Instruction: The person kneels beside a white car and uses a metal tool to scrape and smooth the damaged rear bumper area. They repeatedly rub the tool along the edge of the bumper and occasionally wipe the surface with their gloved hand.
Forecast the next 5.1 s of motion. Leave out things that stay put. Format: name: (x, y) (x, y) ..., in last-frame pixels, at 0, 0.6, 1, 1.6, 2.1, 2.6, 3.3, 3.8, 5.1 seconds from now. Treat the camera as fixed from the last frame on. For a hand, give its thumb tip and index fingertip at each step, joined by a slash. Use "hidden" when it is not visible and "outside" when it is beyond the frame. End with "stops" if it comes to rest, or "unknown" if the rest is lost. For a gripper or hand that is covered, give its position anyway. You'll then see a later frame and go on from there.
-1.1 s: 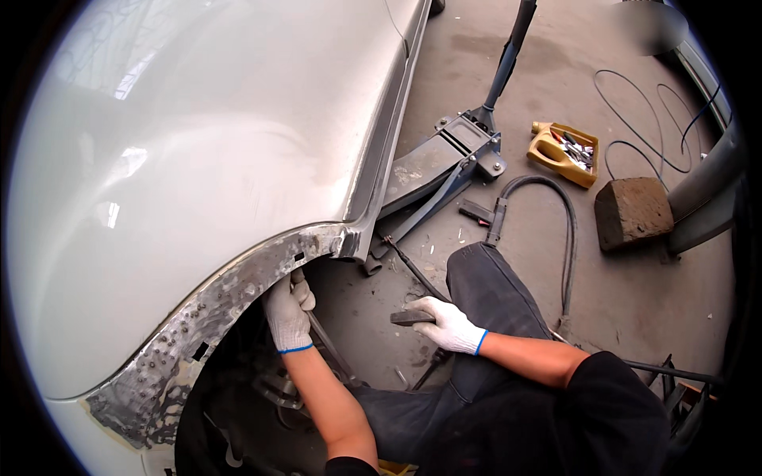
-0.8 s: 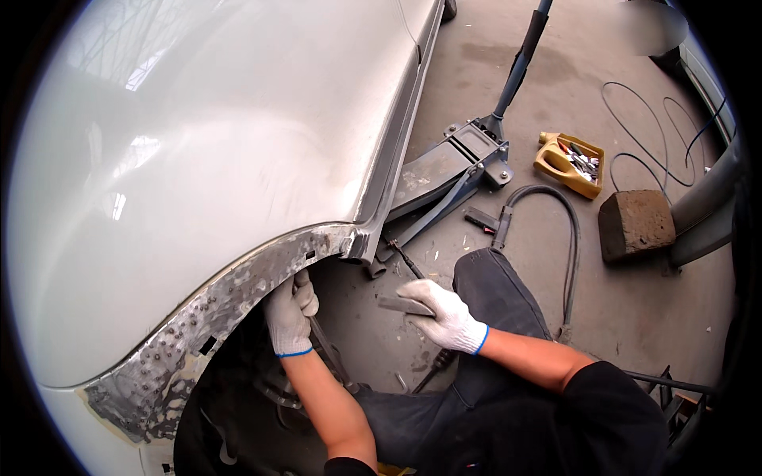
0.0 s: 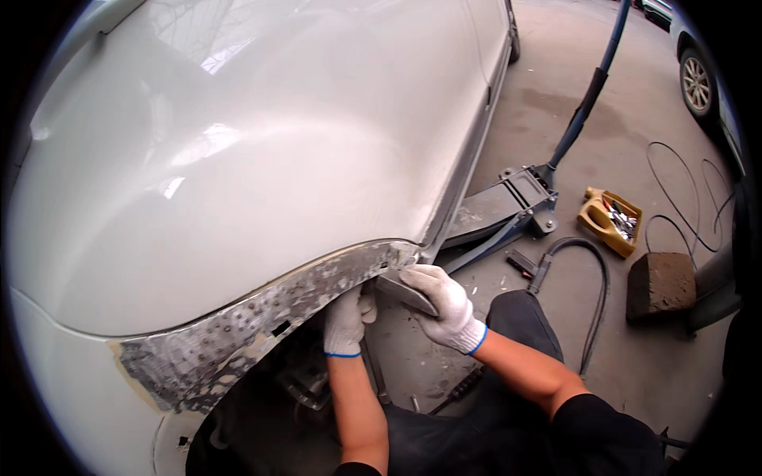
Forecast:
dark flat metal block: (405, 294) (445, 337) (434, 358) (419, 393) (439, 369) (423, 378) (411, 379) (411, 381) (431, 374)
hooked metal pry bar: (371, 361) (384, 373) (389, 390) (436, 447) (443, 415) (413, 420) (392, 424) stops
left hand: (356, 276)/(360, 286) (343, 290)/(359, 301) (347, 352)/(330, 337) (407, 446)/(390, 445) (442, 408)/(426, 407) (419, 416)/(423, 412) (302, 344)/(227, 312) (180, 424)/(136, 391) unknown
right hand: (412, 307)/(406, 276) (450, 346)/(446, 329) (431, 359)/(430, 353) (408, 396)/(410, 397) (436, 369)/(443, 365) (419, 377)/(427, 370) (409, 377)/(419, 372) (409, 378)/(416, 373) (433, 409)/(433, 406)

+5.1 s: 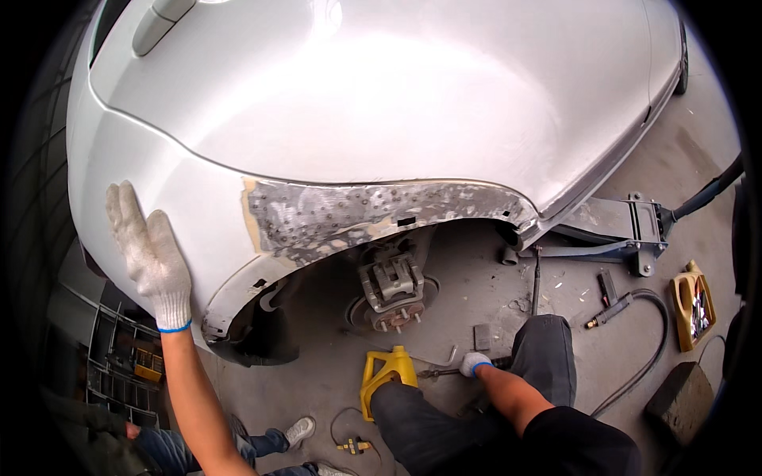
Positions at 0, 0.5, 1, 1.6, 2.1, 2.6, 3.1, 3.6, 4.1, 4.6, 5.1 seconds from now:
left hand: (151, 217)/(125, 183) (152, 219)/(128, 185) (161, 212)/(131, 181) (167, 215)/(132, 184) (156, 222)/(129, 188) (152, 221)/(129, 188) (154, 221)/(129, 190) (154, 218)/(129, 187) (334, 222)/(255, 167) (487, 294)/(496, 253) (432, 234)/(403, 180)
right hand: (463, 367)/(465, 365) (460, 367)/(463, 365) (461, 365)/(464, 362) (308, 310)/(280, 248) (316, 296)/(291, 240) (381, 270)/(376, 220) (417, 262)/(439, 208) (447, 308)/(454, 285) (466, 334)/(474, 332) (468, 330)/(474, 328) (470, 330)/(475, 329)

